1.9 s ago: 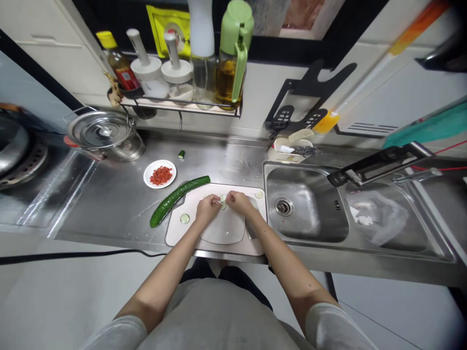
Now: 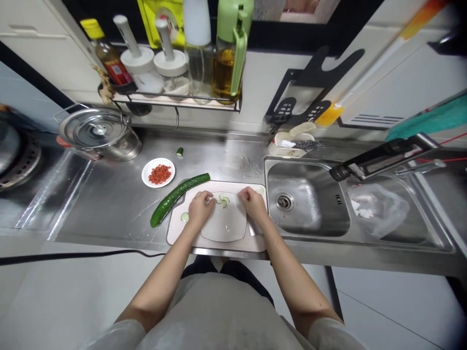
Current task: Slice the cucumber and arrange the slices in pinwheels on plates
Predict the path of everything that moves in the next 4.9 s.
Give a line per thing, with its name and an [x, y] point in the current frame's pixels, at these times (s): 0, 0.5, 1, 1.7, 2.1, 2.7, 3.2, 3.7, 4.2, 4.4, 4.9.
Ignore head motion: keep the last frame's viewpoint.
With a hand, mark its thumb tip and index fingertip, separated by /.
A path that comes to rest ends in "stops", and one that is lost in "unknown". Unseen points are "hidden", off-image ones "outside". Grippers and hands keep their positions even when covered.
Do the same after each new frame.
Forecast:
thin cucumber slice: hidden hidden hidden hidden hidden hidden [186, 215] [185, 215] [189, 218] [202, 223] [218, 223]
left hand: [212, 199]/[212, 197] [186, 217]/[184, 211] [184, 221]/[182, 214] [184, 218]/[183, 212] [216, 217]/[217, 207] [185, 218]/[184, 213] [186, 218]/[185, 211] [185, 218]/[184, 213] [186, 218]/[187, 219] [199, 223]/[200, 223] [221, 224]/[220, 220]
right hand: [241, 193]/[241, 196] [257, 215]/[255, 216] [239, 208]/[238, 204] [231, 201]/[230, 196] [232, 201]/[230, 196] [254, 211]/[252, 206] [253, 218]/[251, 212] [244, 219]/[242, 214] [242, 220]/[239, 215] [231, 225]/[229, 220] [222, 223]/[221, 225]

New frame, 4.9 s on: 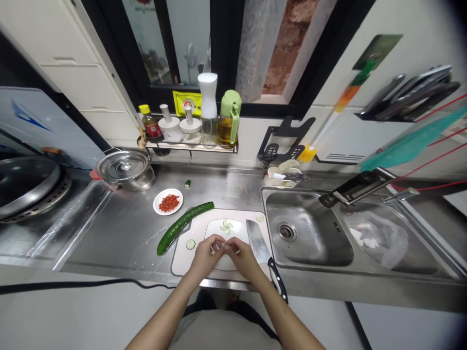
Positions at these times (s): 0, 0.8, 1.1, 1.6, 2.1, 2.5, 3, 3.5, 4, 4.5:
thin cucumber slice: [223, 246] [237, 246] [241, 249] [241, 241] stops
left hand: [226, 247]/[224, 243] [236, 238]/[235, 242] [241, 246]/[239, 243] [239, 243]/[239, 237] [238, 242]/[239, 239] [239, 241]/[238, 237] [239, 239]/[238, 236] [240, 239]/[239, 236] [235, 235]/[234, 232] [185, 238]/[185, 236]
right hand: [226, 245]/[225, 249] [242, 245]/[240, 248] [244, 250]/[241, 251] [246, 246]/[244, 246] [245, 247]/[246, 247] [246, 249]/[245, 246] [245, 247]/[244, 245] [245, 248]/[244, 245] [251, 245]/[249, 242] [256, 242]/[253, 240]

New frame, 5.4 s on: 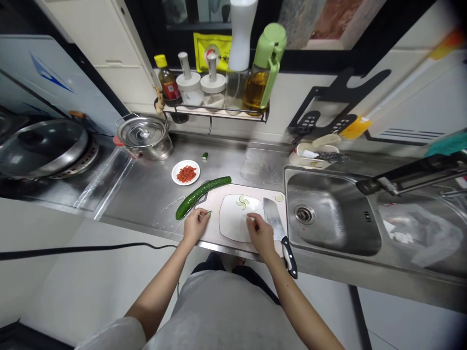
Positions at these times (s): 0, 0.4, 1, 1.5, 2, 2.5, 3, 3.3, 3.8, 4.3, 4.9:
thin cucumber slice: [208, 213] [227, 218] [239, 221] [239, 222] [249, 229] [256, 217] stops
left hand: [209, 214]/[208, 214] [228, 218]/[223, 215] [239, 218]/[234, 210] [241, 220]/[236, 210] [250, 233]/[249, 224] [255, 221]/[256, 216] stops
right hand: [249, 218]/[246, 215] [230, 217]/[227, 218] [243, 222]/[241, 223] [242, 225]/[240, 225] [253, 232]/[252, 233] [263, 218]/[260, 220] [262, 217]/[259, 218] [261, 216]/[260, 216] [261, 222]/[258, 219] stops

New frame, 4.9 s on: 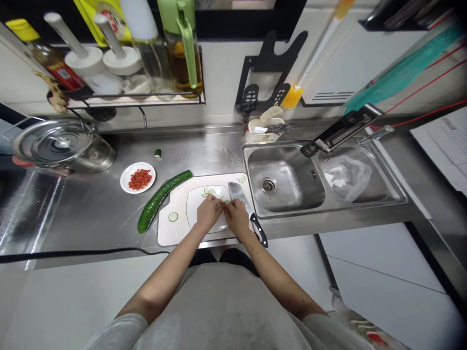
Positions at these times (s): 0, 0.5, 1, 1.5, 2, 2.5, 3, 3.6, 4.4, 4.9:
left hand: [223, 205]/[223, 203] [223, 205]/[223, 203] [223, 205]/[223, 205] [223, 205]/[222, 207] [222, 205]/[222, 207] [222, 206]/[223, 207] [221, 205]/[223, 203] [165, 216]/[165, 213] [170, 218]/[168, 213] [170, 217]/[170, 216]
right hand: [226, 208]/[224, 206] [234, 202]/[233, 202] [231, 201]/[232, 203] [229, 201]/[232, 203] [225, 196]/[229, 195] [230, 204]/[230, 205] [231, 208]/[231, 209] [249, 205]/[248, 204] [239, 205]/[239, 203] [234, 207]/[234, 206]

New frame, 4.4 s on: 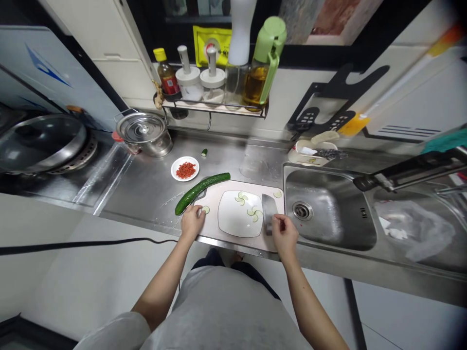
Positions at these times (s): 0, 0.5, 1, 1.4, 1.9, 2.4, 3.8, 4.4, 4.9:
thin cucumber slice: hidden [206, 210] [227, 213] [232, 212] [237, 213] [237, 217] [238, 225] stops
left hand: [203, 211]/[202, 207] [204, 210]/[204, 209] [225, 214]/[223, 213] [230, 209]/[230, 218] [237, 211]/[233, 211] [239, 219]/[236, 210] [234, 225]/[237, 221] stops
right hand: [275, 219]/[274, 218] [269, 218]/[267, 218] [232, 214]/[229, 211] [239, 213]/[234, 213] [241, 216]/[238, 218] [241, 222]/[240, 225] [240, 226]/[240, 227] [239, 229]/[240, 228] [238, 233]/[238, 228]

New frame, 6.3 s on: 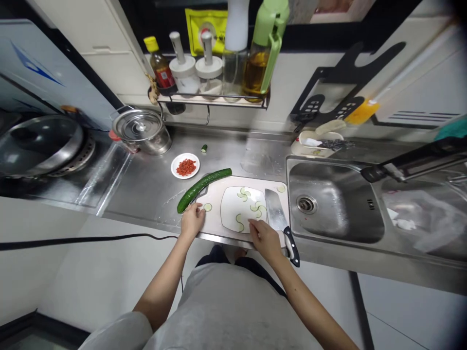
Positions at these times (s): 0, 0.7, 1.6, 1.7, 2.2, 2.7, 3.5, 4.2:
thin cucumber slice: hidden [208, 207] [230, 208] [231, 208] [234, 206] [236, 211] [239, 220] [238, 221]
left hand: [203, 210]/[202, 205] [206, 208]/[205, 206] [228, 206]/[228, 206] [228, 205]/[232, 207] [237, 211]/[234, 200] [237, 215]/[233, 209] [237, 222]/[236, 223] [237, 221]/[236, 220]
right hand: [252, 225]/[247, 220] [251, 226]/[246, 221] [237, 209]/[232, 209] [238, 210]/[233, 209] [239, 212]/[239, 215] [241, 213]/[242, 215] [243, 222]/[243, 222] [243, 220]/[243, 220]

